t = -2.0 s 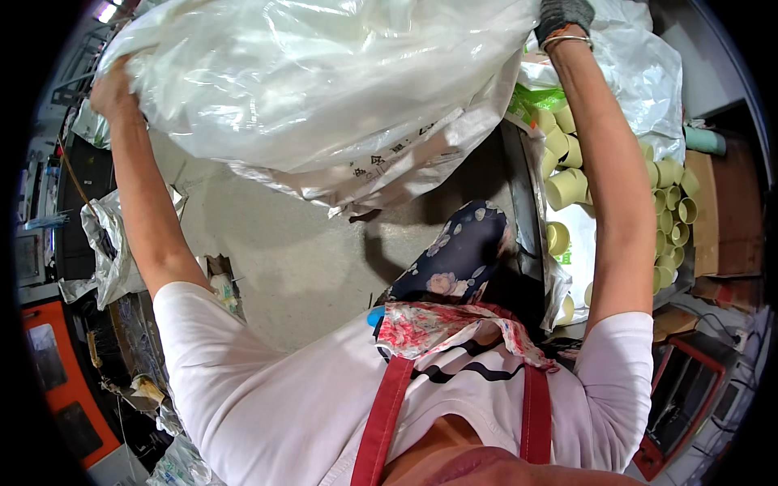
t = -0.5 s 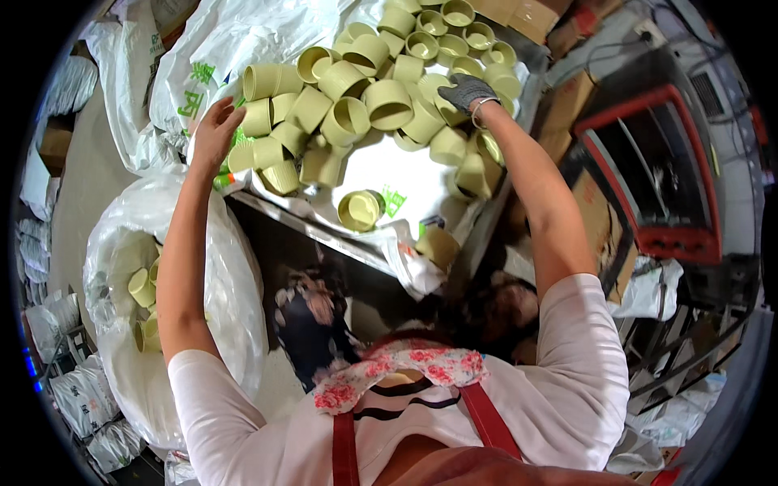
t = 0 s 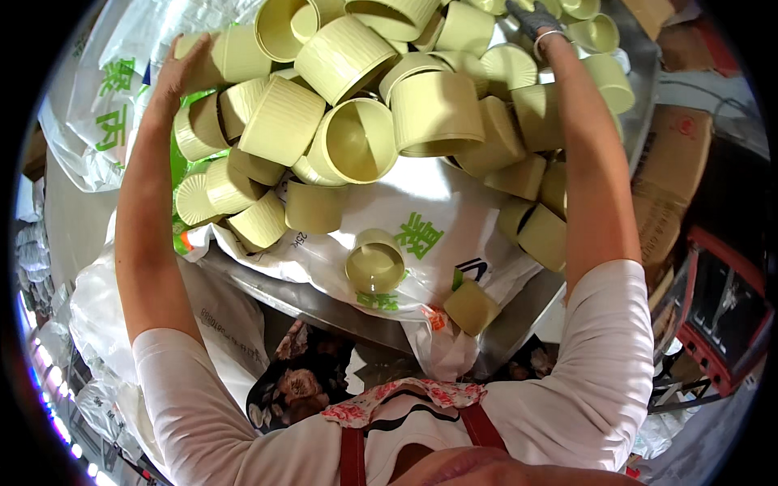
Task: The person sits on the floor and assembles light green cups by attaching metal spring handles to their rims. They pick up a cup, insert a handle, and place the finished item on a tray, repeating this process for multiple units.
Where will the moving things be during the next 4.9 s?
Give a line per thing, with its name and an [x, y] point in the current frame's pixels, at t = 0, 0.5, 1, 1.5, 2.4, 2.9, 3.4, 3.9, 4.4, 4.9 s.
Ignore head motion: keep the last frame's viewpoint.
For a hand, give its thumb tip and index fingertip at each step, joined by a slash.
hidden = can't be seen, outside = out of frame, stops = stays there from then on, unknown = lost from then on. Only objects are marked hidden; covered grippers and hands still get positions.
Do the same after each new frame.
light green ribbed cup: hidden hidden [314, 240] [230, 204] [277, 263] [292, 255] [312, 262] [332, 253] [116, 375] [292, 429]
bunch of shiny metal rings: hidden hidden hidden hidden [728, 267] [721, 305] [721, 264] [732, 297] [535, 445] [425, 484]
left hand: [206, 37]/[188, 38] [301, 26]/outside [330, 270]/[329, 208] [252, 256]/[211, 212] [315, 358]/[247, 320] [326, 354]/[253, 311] [347, 357]/[269, 317] [350, 370]/[335, 339] [134, 426]/[126, 415] outside
right hand: outside/[523, 10] [522, 58]/[524, 59] [477, 134]/[485, 118] [599, 277]/[605, 256] [727, 269]/[731, 259] [730, 301]/[728, 303] [736, 249]/[746, 241] [736, 301]/[741, 292] [556, 448]/[554, 450] [429, 481]/[427, 476]

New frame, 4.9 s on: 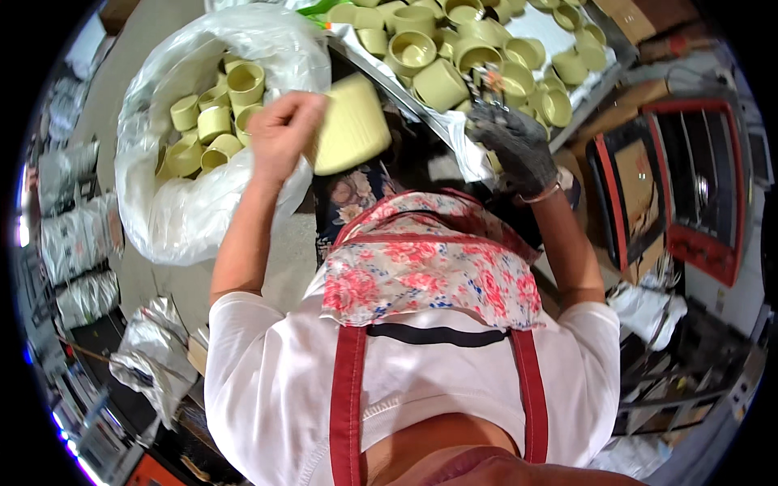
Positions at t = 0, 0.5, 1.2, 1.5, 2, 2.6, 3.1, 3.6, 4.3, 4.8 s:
light green ribbed cup: [346, 124] [419, 210] [415, 214] [415, 214] [414, 206] [404, 217] [215, 102] stops
light green ribbed cup: [440, 85] [440, 85] [440, 85] [440, 85] [440, 85] [440, 85] [443, 90] [433, 161] [413, 207] [409, 205]
bunch of shiny metal rings: [486, 87] [465, 157] [452, 154] [441, 161] [465, 167] [436, 143] [496, 68] [469, 109] [449, 151] [448, 151]
left hand: [321, 104]/[323, 101] [437, 184]/[442, 165] [404, 199]/[415, 189] [397, 197]/[407, 186] [390, 175]/[410, 172] [384, 178]/[399, 167] [206, 147]/[202, 136] [432, 126]/[437, 82] [427, 172]/[421, 153] [415, 171]/[402, 171]
right hand: [481, 134]/[480, 123] [456, 213]/[452, 190] [457, 202]/[452, 184] [452, 201]/[446, 187] [454, 195]/[451, 180] [454, 168]/[449, 155] [464, 48]/[480, 57] [461, 160]/[469, 152] [439, 191]/[434, 182] [431, 190]/[429, 178]

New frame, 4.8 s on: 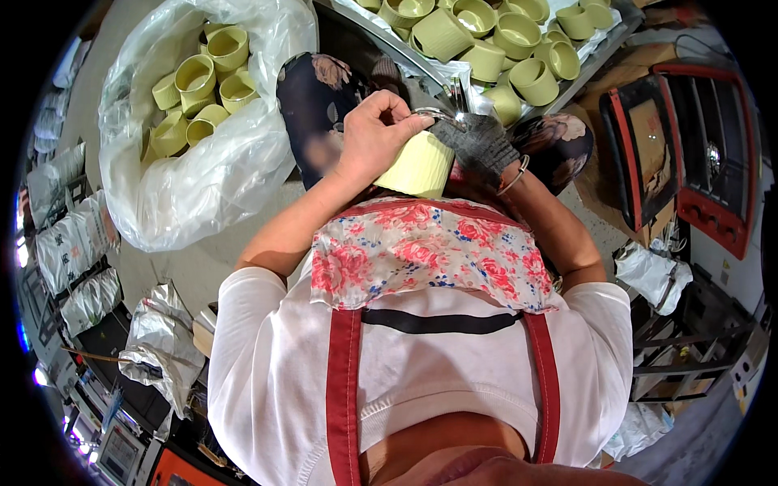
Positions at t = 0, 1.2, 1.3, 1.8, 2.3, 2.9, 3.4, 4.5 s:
light green ribbed cup: [416, 158] [396, 170] [396, 166] [400, 182] [397, 194] [161, 106] stops
light green ribbed cup: [440, 34] [440, 34] [440, 34] [440, 34] [440, 34] [440, 28] [426, 161] [410, 164]
bunch of shiny metal rings: [455, 100] [440, 115] [445, 113] [444, 119] [424, 107] [436, 21] [460, 87] [477, 107]
left hand: [421, 120]/[406, 121] [369, 135]/[377, 134] [369, 126]/[382, 122] [377, 134]/[393, 140] [385, 142]/[390, 139] [170, 131]/[170, 114] [441, 148]/[432, 79] [385, 136]/[403, 132]
right hand: [438, 142]/[436, 129] [439, 158]/[444, 159] [439, 161]/[441, 159] [429, 156]/[419, 146] [418, 150]/[413, 147] [450, 28]/[446, 20] [454, 134]/[456, 135] [454, 159]/[444, 135]

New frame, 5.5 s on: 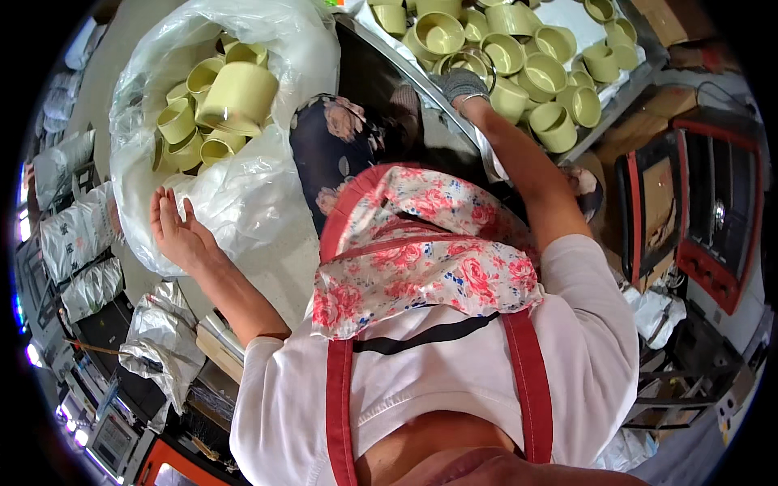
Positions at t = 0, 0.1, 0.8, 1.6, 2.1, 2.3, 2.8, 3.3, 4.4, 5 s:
light green ribbed cup: [468, 69] [468, 69] [442, 212] [427, 211] [436, 222] [431, 234] [224, 138] [209, 125] stops
light green ribbed cup: hidden hidden [459, 57] [459, 57] [459, 57] [459, 57] [444, 43] [440, 151] [447, 225] [438, 226]
bunch of shiny metal rings: [467, 69] [466, 69] [487, 144] [487, 165] [482, 168] [460, 170] [477, 52] [485, 91] [467, 179] [465, 186]
left hand: [163, 195]/[164, 181] [170, 194]/[167, 183] [466, 203]/[473, 159] [410, 194]/[415, 184] [421, 191]/[434, 188] [420, 195]/[422, 203] [183, 164]/[192, 148] [426, 138]/[426, 80] [453, 199]/[443, 192] [423, 210]/[430, 199]
right hand: [442, 78]/[449, 75] [436, 78]/[450, 80] [478, 200]/[477, 186] [458, 206]/[458, 201] [462, 203]/[454, 192] [453, 213]/[445, 205] [448, 49]/[457, 53] [469, 134]/[463, 127] [478, 202]/[470, 189] [471, 211]/[466, 199]

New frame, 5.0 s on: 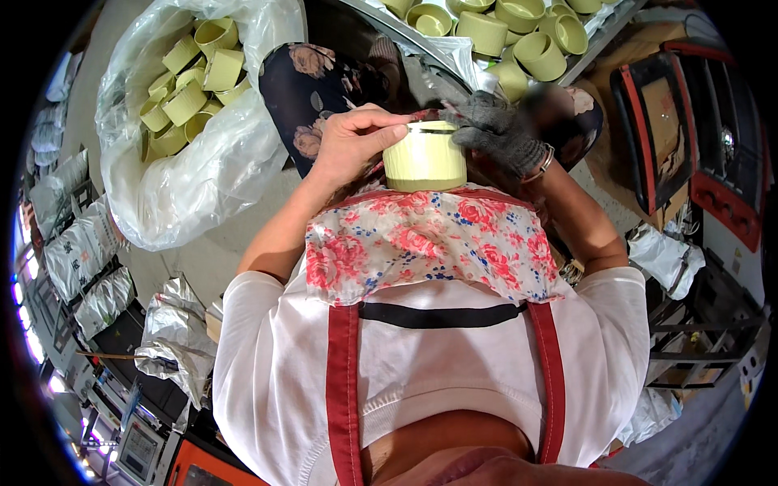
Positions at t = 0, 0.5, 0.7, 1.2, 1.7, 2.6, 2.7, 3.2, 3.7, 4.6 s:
light green ribbed cup: [424, 154] [424, 152] [428, 144] [430, 175] [202, 83] [183, 54] [183, 54] [183, 54] [183, 54] hidden
light green ribbed cup: [481, 33] [481, 33] [481, 33] [481, 33] [479, 26] [421, 152] [418, 152] [418, 148] [421, 147] [176, 86]
bunch of shiny metal rings: [447, 109] [445, 102] [481, 103] [433, 99] outside [433, 113] [429, 117] [420, 121] [420, 141] hidden
left hand: [402, 133]/[408, 122] [390, 124]/[406, 114] [385, 121]/[413, 107] [400, 128]/[407, 133] [158, 127]/[161, 108] [418, 136]/[423, 123] [410, 142]/[418, 126] [396, 135]/[400, 127] [387, 117]/[409, 109] [135, 146]/[143, 131]
right hand: [459, 135]/[451, 123] [463, 147]/[463, 143] [471, 125]/[469, 113] [448, 130]/[453, 133] outside [457, 135]/[450, 124] [455, 141]/[446, 131] [455, 140]/[443, 134] [455, 143]/[458, 116] [675, 81]/[680, 79]

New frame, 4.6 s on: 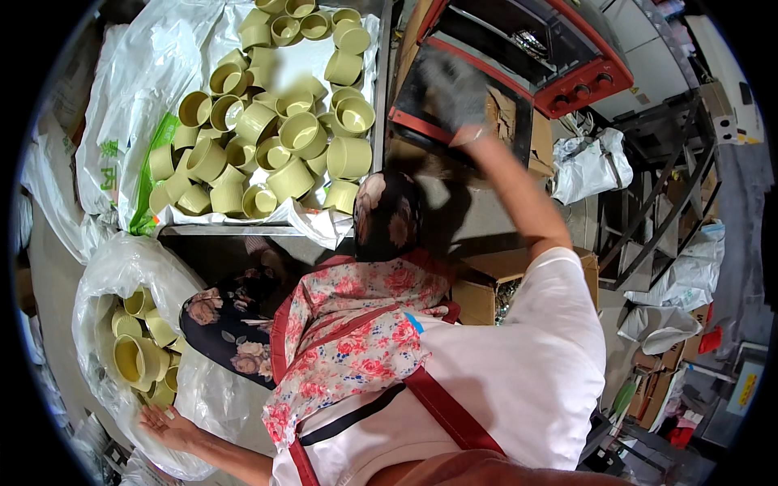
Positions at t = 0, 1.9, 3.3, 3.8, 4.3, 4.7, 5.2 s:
bunch of shiny metal rings: [530, 44] [365, 226] [321, 224] [273, 233] [280, 214] [340, 239] [321, 115]
bunch of shiny metal rings: hidden hidden [562, 249] [524, 34] hidden hidden hidden
left hand: [142, 415]/[140, 402] [328, 217]/[326, 218] [281, 223]/[279, 229] [266, 246]/[267, 251] [287, 231]/[286, 231] [322, 237]/[317, 222] [250, 232]/[244, 223]
right hand: [433, 72]/[439, 62] [524, 236]/[522, 227] [554, 271]/[558, 258] [520, 39]/[523, 32] [503, 32]/[511, 17] [370, 241]/[343, 233] [315, 139]/[317, 135]

